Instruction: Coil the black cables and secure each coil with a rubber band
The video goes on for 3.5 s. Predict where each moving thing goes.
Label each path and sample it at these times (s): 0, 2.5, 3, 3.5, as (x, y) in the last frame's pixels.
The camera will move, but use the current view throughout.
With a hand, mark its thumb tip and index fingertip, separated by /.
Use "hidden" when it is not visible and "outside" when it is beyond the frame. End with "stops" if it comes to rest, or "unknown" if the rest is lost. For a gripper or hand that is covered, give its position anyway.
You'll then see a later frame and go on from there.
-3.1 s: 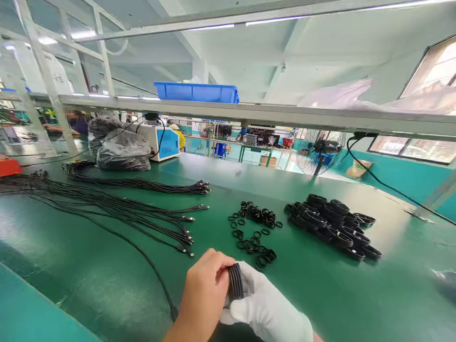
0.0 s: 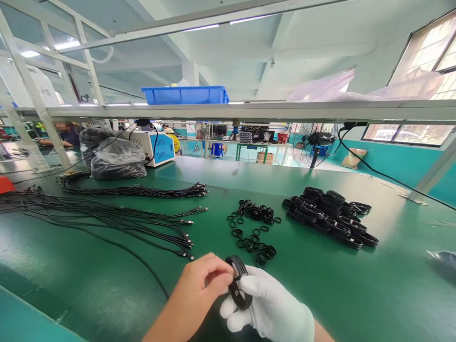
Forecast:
black cable: (239, 282) (354, 202) hidden hidden
black cable: (120, 246) (120, 246) (120, 246) (182, 334)
right hand: (243, 280)/(223, 278) (345, 191)/(347, 189) (229, 258)/(231, 242) (212, 331)/outside

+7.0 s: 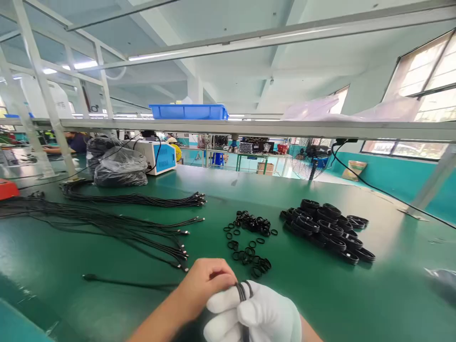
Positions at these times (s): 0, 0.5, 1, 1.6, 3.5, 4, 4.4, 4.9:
black cable: (242, 296) (238, 288) (232, 305) (226, 318) (248, 323) (250, 319) (230, 323) (229, 304)
left hand: (229, 282)/(229, 291) (218, 310)/(222, 323) unknown
right hand: (245, 317)/(217, 305) (231, 281)/(219, 272) (237, 291)/(221, 283) (218, 308)/(205, 310) unknown

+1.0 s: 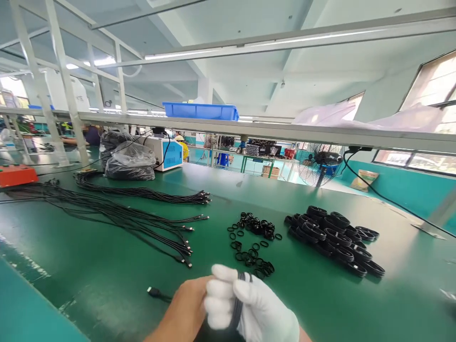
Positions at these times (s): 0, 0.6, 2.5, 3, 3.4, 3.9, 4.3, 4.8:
black cable: (238, 302) (230, 314) (253, 322) (255, 318) (236, 319) (235, 301) (235, 309) (234, 309)
right hand: (244, 289)/(227, 280) (224, 303)/(210, 305) unknown

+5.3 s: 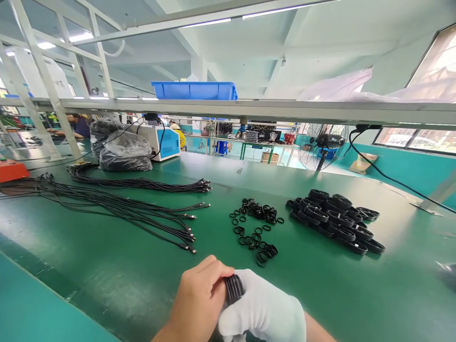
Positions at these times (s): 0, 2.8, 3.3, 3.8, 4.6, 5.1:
black cable: (234, 295) (237, 273) (247, 260) (266, 281) (259, 277) (249, 282)
right hand: (223, 337)/(227, 323) (228, 287)/(235, 253) (236, 286)/(236, 264) (262, 323)/(246, 272) (254, 306)/(237, 275) (252, 265)/(231, 294)

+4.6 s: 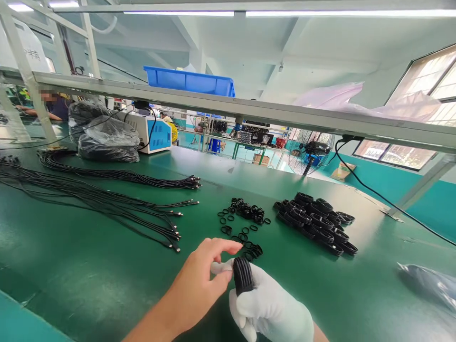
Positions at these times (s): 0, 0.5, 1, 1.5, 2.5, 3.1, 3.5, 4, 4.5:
black cable: (243, 280) (232, 285) (225, 280) (229, 277) (226, 283) (224, 279) (225, 286) stops
left hand: (224, 270)/(239, 255) (217, 262)/(236, 264) (220, 257)/(229, 253) (224, 250)/(223, 262) (213, 271)/(229, 267) (210, 263)/(225, 262) (210, 264)/(224, 264) (213, 261)/(221, 258) (215, 262)/(228, 261)
right hand: (236, 311)/(221, 278) (237, 267)/(213, 298) (236, 256)/(212, 275) (232, 285)/(219, 264) (220, 309)/(212, 276) (219, 305)/(210, 273) (234, 261)/(210, 275) (235, 290)/(217, 271) (226, 301)/(213, 274)

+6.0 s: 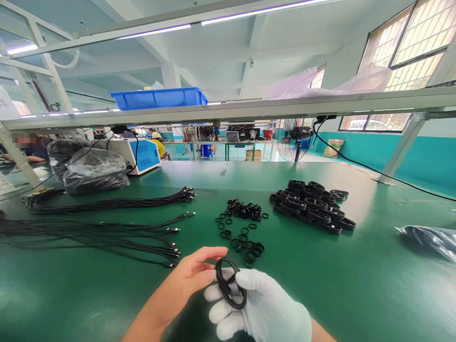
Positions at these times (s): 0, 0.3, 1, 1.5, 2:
black cable: (231, 283) (222, 286) (227, 295) (230, 285) (235, 293)
left hand: (215, 273)/(225, 255) (223, 277)/(228, 260) (216, 274)/(226, 269) (224, 296)/(222, 300) (215, 275)/(223, 262)
right hand: (235, 282)/(215, 286) (228, 284)/(216, 281) (224, 308)/(216, 282) (222, 319)/(221, 282) (243, 291)/(215, 293)

